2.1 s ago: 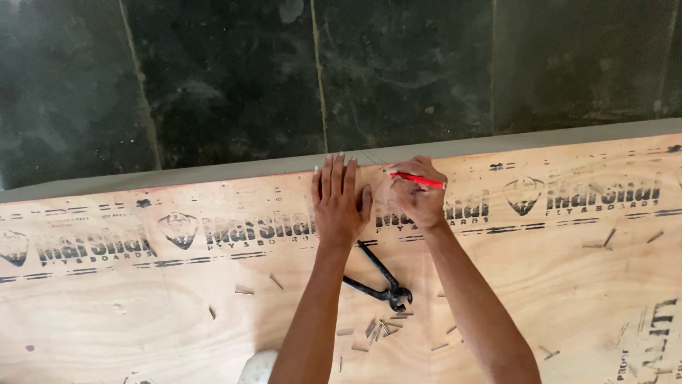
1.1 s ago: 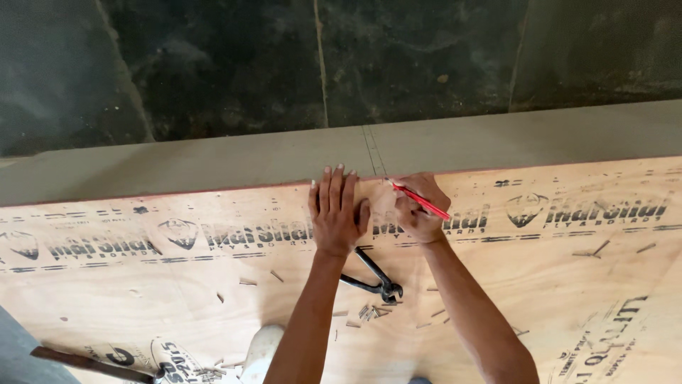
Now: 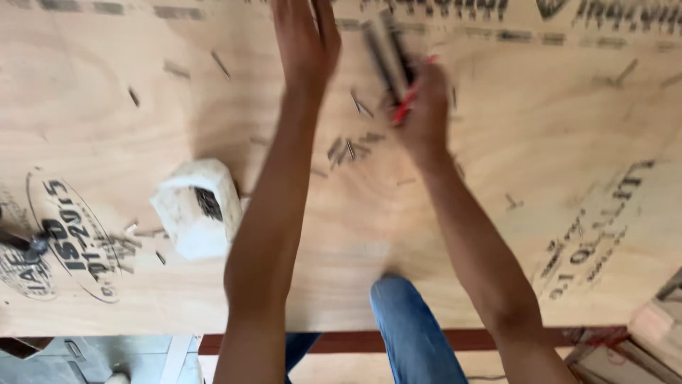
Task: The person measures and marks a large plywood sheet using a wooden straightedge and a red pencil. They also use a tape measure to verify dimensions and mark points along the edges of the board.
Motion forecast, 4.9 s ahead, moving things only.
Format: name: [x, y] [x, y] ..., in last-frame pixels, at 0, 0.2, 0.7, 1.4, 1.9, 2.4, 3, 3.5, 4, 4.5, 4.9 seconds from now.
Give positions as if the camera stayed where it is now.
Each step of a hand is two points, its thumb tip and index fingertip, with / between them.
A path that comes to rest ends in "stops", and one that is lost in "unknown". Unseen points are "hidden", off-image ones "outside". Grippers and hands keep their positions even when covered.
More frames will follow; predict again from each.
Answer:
red pencil: [410, 96] [515, 139] [427, 153] [504, 159] [443, 195] [458, 213] outside outside outside [174, 342] [163, 346]
black metal pincers: [390, 66] [526, 105] [568, 162] stops
cluster of loose nails: [348, 148] [348, 148] [236, 133] [213, 140] [210, 147] hidden hidden hidden hidden hidden hidden
left hand: [330, 52]/[307, 25] [410, 175]/[417, 148] [323, 131]/[315, 99] [285, 147]/[255, 118] [298, 188]/[274, 161] [327, 227]/[313, 207] outside outside outside [200, 367]/[197, 374] [198, 372]/[195, 379]
right hand: [391, 99]/[414, 63] [503, 131]/[532, 112] [411, 158]/[441, 130] [476, 151]/[508, 133] [431, 188]/[452, 173] [442, 213]/[458, 195] outside outside outside [187, 343]/[166, 341] [178, 346]/[157, 347]

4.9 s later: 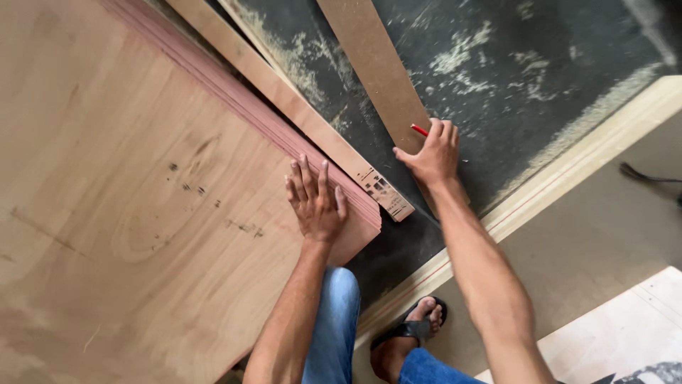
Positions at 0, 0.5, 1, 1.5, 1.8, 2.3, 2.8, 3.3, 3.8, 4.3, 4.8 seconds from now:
red pencil: [422, 131] hidden hidden hidden outside outside outside outside outside outside outside
wide brown wooden straightedge: [373, 66] [331, 250] outside [244, 342] [263, 254] [431, 336] hidden outside outside outside outside
left hand: [338, 187]/[324, 160] [324, 287]/[358, 258] outside outside [276, 272]/[318, 271] [388, 319]/[405, 336] unknown
right hand: [396, 148]/[431, 118] [357, 381]/[344, 337] outside outside outside outside outside outside outside outside outside

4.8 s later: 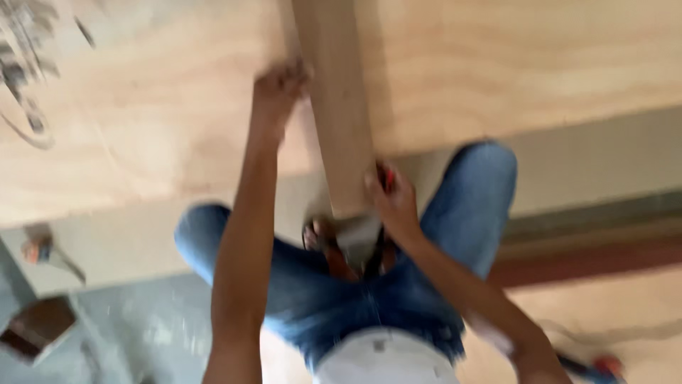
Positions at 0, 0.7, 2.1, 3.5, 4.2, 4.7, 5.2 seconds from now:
red pencil: [388, 178] [393, 180] [394, 168] outside outside outside outside
wide brown wooden straightedge: [330, 64] [337, 108] outside outside outside [321, 64] [321, 64]
left hand: [302, 49]/[301, 58] [326, 154]/[313, 117] outside outside outside outside outside
right hand: [365, 173]/[367, 160] [371, 180]/[376, 159] [369, 171]/[390, 181] outside outside outside outside

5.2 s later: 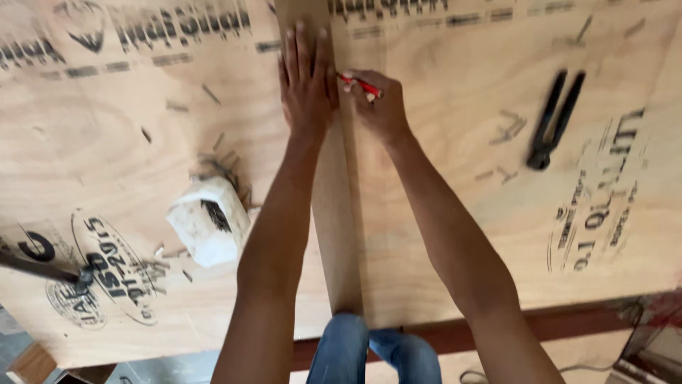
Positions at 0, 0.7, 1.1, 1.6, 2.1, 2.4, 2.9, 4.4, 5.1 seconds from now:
red pencil: [361, 85] [375, 281] [377, 307] [379, 333] [371, 218] [360, 101] outside [382, 353] outside
wide brown wooden straightedge: [327, 149] [327, 149] [327, 149] [327, 149] [327, 149] [327, 149] [327, 149] [318, 163] [332, 272]
left hand: [328, 71]/[319, 36] [350, 287]/[350, 252] [351, 285]/[349, 246] [353, 287]/[349, 248] [346, 237]/[345, 214] [335, 134]/[328, 104] [329, 106]/[323, 76] [361, 332]/[344, 312] outside
right hand: [353, 82]/[348, 73] [370, 280]/[366, 269] [376, 352]/[372, 344] [373, 333]/[370, 327] [365, 219]/[361, 213] [352, 99]/[348, 93] outside [362, 356]/[362, 346] outside

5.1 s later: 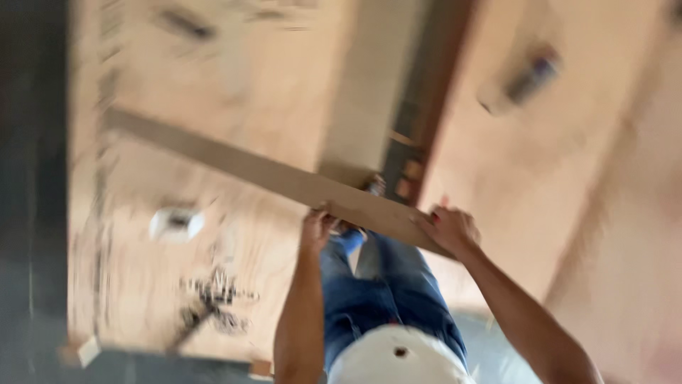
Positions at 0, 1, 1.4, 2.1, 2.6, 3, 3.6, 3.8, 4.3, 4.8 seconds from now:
red pencil: [439, 209] [520, 334] [542, 368] [447, 210] [423, 117] [425, 63] outside outside [544, 122] [411, 204]
wide brown wooden straightedge: [282, 179] [550, 281] [546, 305] [478, 220] stops
left hand: [326, 204]/[328, 200] [427, 257]/[425, 251] [450, 271]/[448, 266] [408, 216]/[410, 213] [390, 145]/[392, 143] [398, 86]/[399, 85] outside outside [518, 82]/[504, 79] [450, 135]/[449, 139]
right hand: [414, 222]/[433, 223] [513, 337]/[503, 348] [531, 348]/[536, 350] [448, 229]/[444, 221] [433, 132]/[426, 128] [435, 77]/[426, 74] outside outside [555, 124]/[553, 117] [416, 210]/[420, 204]

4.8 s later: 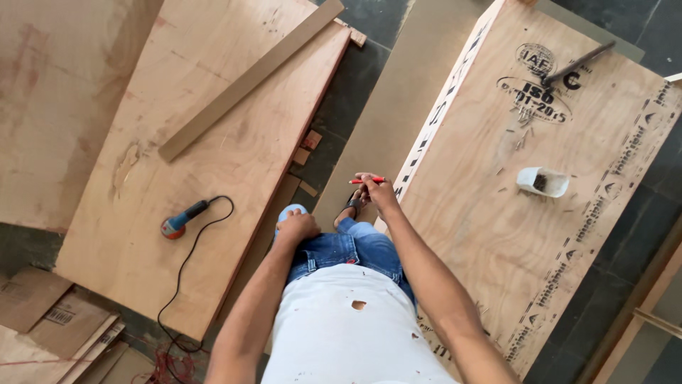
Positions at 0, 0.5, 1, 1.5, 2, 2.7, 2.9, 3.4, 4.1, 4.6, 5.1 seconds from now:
red pencil: [367, 180] [417, 142] [439, 49] outside outside outside outside outside outside outside outside
left hand: [319, 231]/[314, 222] [366, 169]/[363, 164] [404, 48]/[399, 52] outside outside outside outside outside outside outside outside
right hand: [364, 176]/[356, 177] [415, 136]/[407, 138] [436, 41]/[433, 38] outside outside outside outside outside outside outside outside

